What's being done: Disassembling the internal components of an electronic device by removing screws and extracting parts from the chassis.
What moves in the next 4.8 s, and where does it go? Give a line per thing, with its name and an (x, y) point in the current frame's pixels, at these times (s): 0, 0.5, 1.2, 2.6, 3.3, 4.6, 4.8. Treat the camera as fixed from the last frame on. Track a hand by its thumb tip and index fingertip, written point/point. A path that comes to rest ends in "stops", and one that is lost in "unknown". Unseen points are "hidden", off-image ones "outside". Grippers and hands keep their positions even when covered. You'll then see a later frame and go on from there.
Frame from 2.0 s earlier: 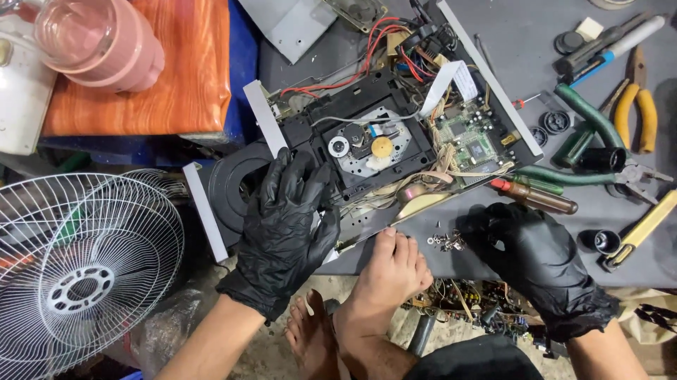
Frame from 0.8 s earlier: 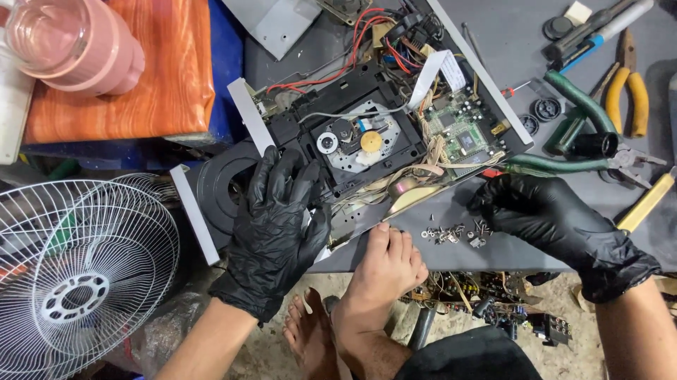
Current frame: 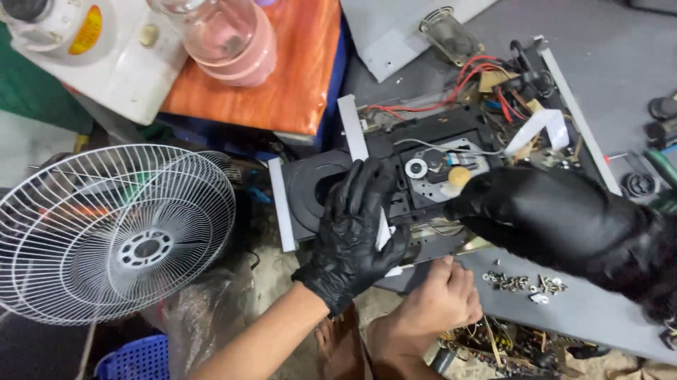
left hand: (405, 234)/(388, 174) (401, 234)/(378, 172) (403, 233)/(378, 174) (402, 231)/(379, 175) (391, 205)/(387, 181) (379, 192)/(377, 156) (382, 185)/(373, 149)
right hand: (480, 224)/(462, 216) (437, 179)/(417, 173) (426, 180)/(420, 175) (432, 183)/(415, 174) (432, 175)/(407, 175) (410, 180)/(406, 162) (412, 179)/(406, 162)

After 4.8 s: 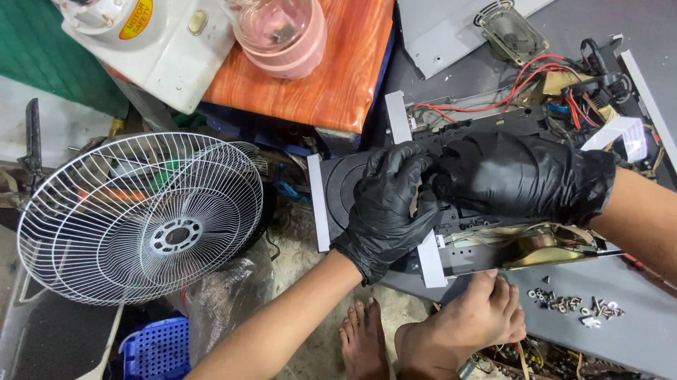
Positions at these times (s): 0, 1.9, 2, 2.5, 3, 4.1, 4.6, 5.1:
screwdriver with brown handle and red collar: hidden (666, 269) (666, 269) outside (665, 261) (673, 267) (588, 217) (564, 171)
left hand: (431, 189)/(425, 150) (446, 208)/(462, 183) (448, 208)/(463, 183) (448, 203)/(470, 182) (444, 205)/(466, 187) (446, 209)/(467, 186) (444, 211)/(455, 195) (455, 215)/(466, 187)
right hand: (462, 184)/(456, 166) (466, 279)/(478, 272) (476, 275)/(489, 270) (460, 267)/(468, 248) outside (476, 282)/(474, 261) (587, 248)/(591, 206) (611, 196)/(614, 149)

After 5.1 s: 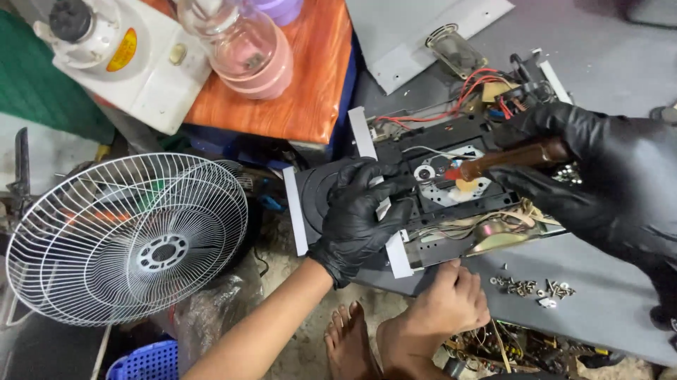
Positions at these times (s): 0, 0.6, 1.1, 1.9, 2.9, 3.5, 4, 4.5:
screwdriver with brown handle and red collar: (484, 166) (478, 169) (477, 168) (473, 168) (449, 153) (430, 145) (426, 119) (432, 125)
left hand: (406, 208)/(412, 184) (406, 206)/(411, 184) (408, 207)/(412, 183) (416, 201)/(414, 179) (412, 197)/(404, 163) (406, 183)/(428, 141) (411, 172)/(422, 141) (413, 176)/(420, 138)
right hand: (515, 182)/(510, 146) (501, 180)/(500, 143) (491, 179)/(495, 143) (334, 314)/(350, 261) (413, 290)/(381, 292) (441, 269)/(454, 256) stops

